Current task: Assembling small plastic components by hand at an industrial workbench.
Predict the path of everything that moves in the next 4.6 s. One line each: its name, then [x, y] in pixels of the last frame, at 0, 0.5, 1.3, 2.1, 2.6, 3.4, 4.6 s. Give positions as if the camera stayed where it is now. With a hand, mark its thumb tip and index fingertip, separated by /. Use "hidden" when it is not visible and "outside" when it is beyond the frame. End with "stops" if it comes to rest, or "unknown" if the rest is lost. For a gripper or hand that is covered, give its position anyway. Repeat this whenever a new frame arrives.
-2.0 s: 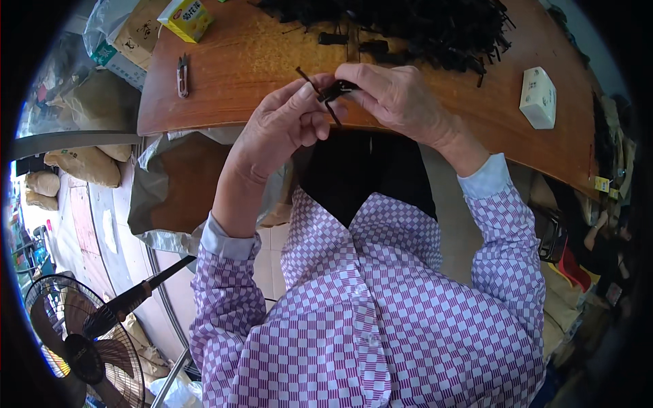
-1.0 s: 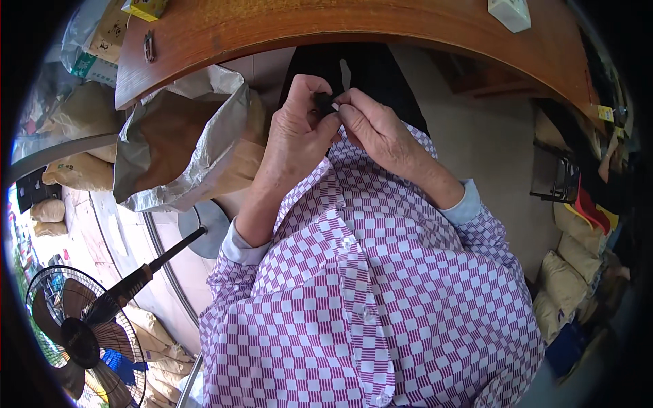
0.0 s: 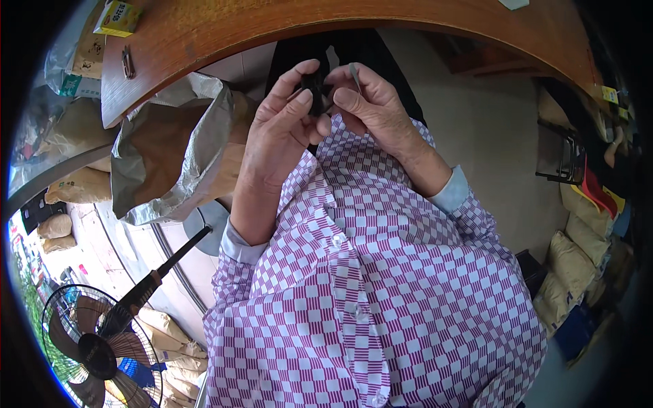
small metal blade tool: [356, 78] [353, 86] [311, 90] outside outside hidden [364, 61]
black plastic part: [312, 90] [337, 107] [309, 87] [165, 140] hidden hidden hidden
black plastic part: outside outside outside outside outside [332, 31] [297, 44]
left hand: [306, 92]/[313, 65] [343, 122]/[348, 88] [311, 105]/[309, 72] [176, 141]/[163, 124] [229, 55]/[193, 26] [337, 61]/[332, 32] [308, 66]/[298, 36]
right hand: [339, 92]/[326, 81] [335, 110]/[339, 103] [320, 88]/[303, 85] outside outside [364, 34]/[334, 41] [349, 67]/[338, 57]

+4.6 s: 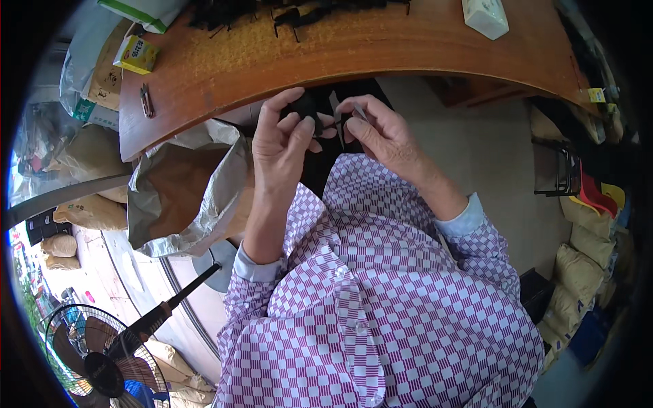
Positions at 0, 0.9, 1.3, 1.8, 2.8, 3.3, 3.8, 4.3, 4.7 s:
small metal blade tool: [361, 113] [356, 127] [317, 144] [263, 140] [295, 9] [330, 46] [380, 110] [370, 144] [360, 152]
black plastic part: [305, 108] [335, 141] [304, 143] [254, 146] hidden hidden hidden hidden hidden
black plastic part: [287, 16] [287, 16] [287, 16] [287, 16] [288, 15] [315, 57] [396, 152] [363, 145] [350, 154]
left hand: [314, 121]/[304, 93] [344, 159]/[340, 125] [318, 152]/[309, 132] [263, 150]/[252, 138] [261, 68]/[262, 59] [289, 72]/[293, 74] [372, 156]/[366, 135] [367, 154]/[358, 126] [360, 161]/[351, 140]
right hand: [349, 121]/[339, 111] [341, 143]/[343, 145] [322, 145]/[322, 154] [265, 145]/[269, 145] [300, 19]/[297, 14] [313, 69]/[302, 66] [376, 152]/[359, 137] [387, 146]/[373, 146] [368, 156]/[362, 155]

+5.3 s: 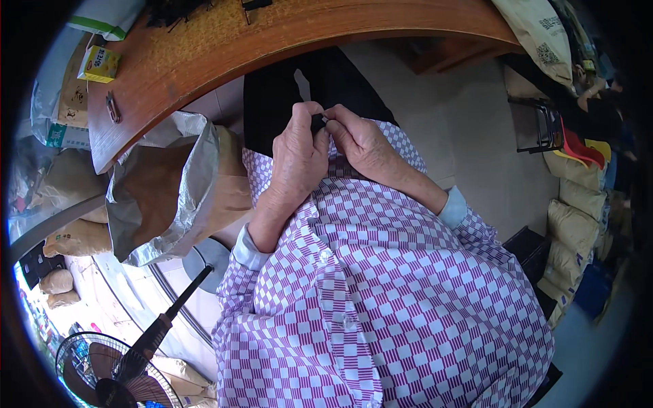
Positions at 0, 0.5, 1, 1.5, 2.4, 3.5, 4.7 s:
small metal blade tool: [325, 119] [359, 109] [353, 106] [324, 117] hidden hidden hidden
black plastic part: [317, 122] [315, 114] [347, 122] [320, 111] [152, 177] hidden hidden
black plastic part: [257, 3] [257, 3] [257, 3] [257, 3] [257, 3] [332, 119] [298, 124]
left hand: [322, 130]/[315, 110] [301, 114]/[308, 90] [337, 137]/[344, 108] [317, 127]/[316, 97] [166, 174]/[154, 158] [321, 121]/[326, 104] [301, 131]/[299, 106]
right hand: [330, 124]/[325, 123] [346, 119]/[339, 119] [342, 127]/[334, 118] [336, 115]/[315, 106] [282, 24]/[281, 5] [346, 116]/[333, 102] [308, 119]/[295, 113]

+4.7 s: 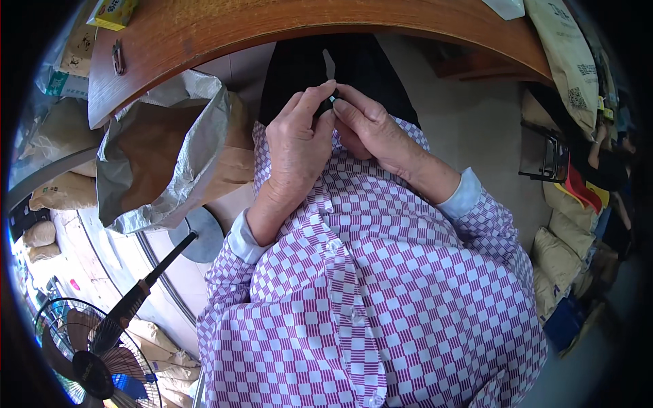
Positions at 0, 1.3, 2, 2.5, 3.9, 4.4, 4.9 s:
small metal blade tool: hidden hidden hidden outside outside outside [374, 43]
black plastic part: [326, 105] [328, 105] [299, 110] hidden hidden hidden hidden
black plastic part: hidden hidden hidden hidden hidden outside [364, 59]
left hand: [327, 112]/[330, 85] [333, 120]/[329, 92] [307, 118]/[297, 99] [154, 119]/[138, 99] unknown
right hand: [338, 101]/[322, 92] [344, 108]/[337, 120] [309, 111]/[308, 115] outside outside outside [361, 61]/[348, 56]

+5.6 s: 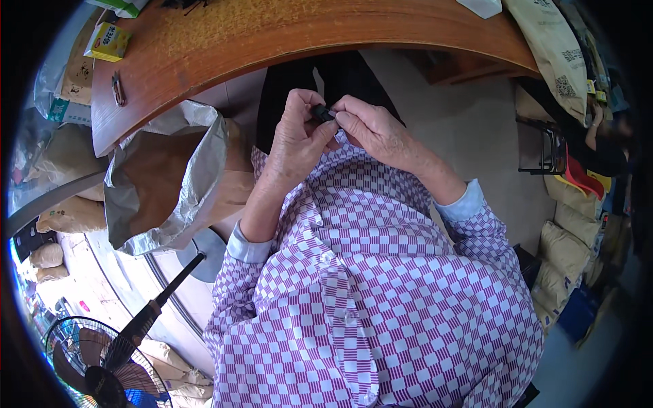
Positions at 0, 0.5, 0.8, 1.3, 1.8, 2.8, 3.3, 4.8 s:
small metal blade tool: [333, 113] [322, 114] [343, 98] [350, 101] [340, 100] [279, 112] hidden hidden
black plastic part: [321, 113] [316, 116] [291, 100] [328, 128] [326, 123] [277, 110] hidden hidden
black plastic part: hidden hidden hidden hidden hidden hidden outside [298, 77]
left hand: [334, 123]/[322, 104] [319, 126]/[313, 106] [300, 105]/[292, 87] [319, 122]/[331, 102] [327, 133]/[331, 103] [270, 123]/[271, 98] [155, 155]/[145, 137] [314, 86]/[305, 62]
right hand: [339, 116]/[336, 122] [326, 120]/[321, 121] [340, 105]/[330, 98] [341, 117]/[326, 109] [330, 112]/[321, 110] [281, 113]/[268, 110] outside [333, 78]/[327, 72]

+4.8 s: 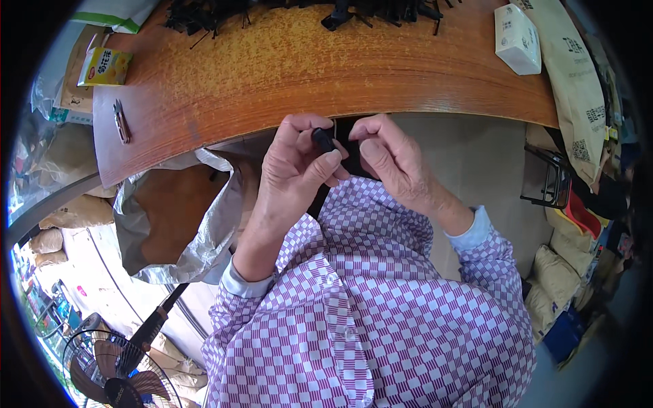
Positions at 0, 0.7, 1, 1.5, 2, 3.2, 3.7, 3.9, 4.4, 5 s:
small metal blade tool: hidden [346, 138] [362, 127] [392, 109] hidden hidden [438, 56] [419, 93] [376, 105] [335, 115]
black plastic part: [323, 141] [339, 139] [334, 109] [364, 138] [333, 131] [153, 194] hidden hidden hidden hidden
black plastic part: hidden hidden hidden hidden hidden [428, 11] [417, 38] [386, 83] [352, 110] [333, 108]
left hand: [340, 154]/[331, 123] [338, 145]/[340, 125] [344, 119]/[335, 91] [354, 135]/[363, 102] [336, 146]/[336, 108] [160, 193]/[149, 174] [328, 116]/[311, 76] [392, 104]/[379, 66] [350, 128]/[356, 91] [330, 123]/[333, 89]
right hand: [360, 149]/[353, 136] [348, 143]/[338, 135] [381, 129]/[368, 109] [381, 130]/[361, 116] [345, 125]/[334, 120] [433, 39]/[439, 26] [428, 60]/[429, 53] [401, 98]/[396, 95] [358, 118]/[359, 110] [342, 118]/[330, 106]

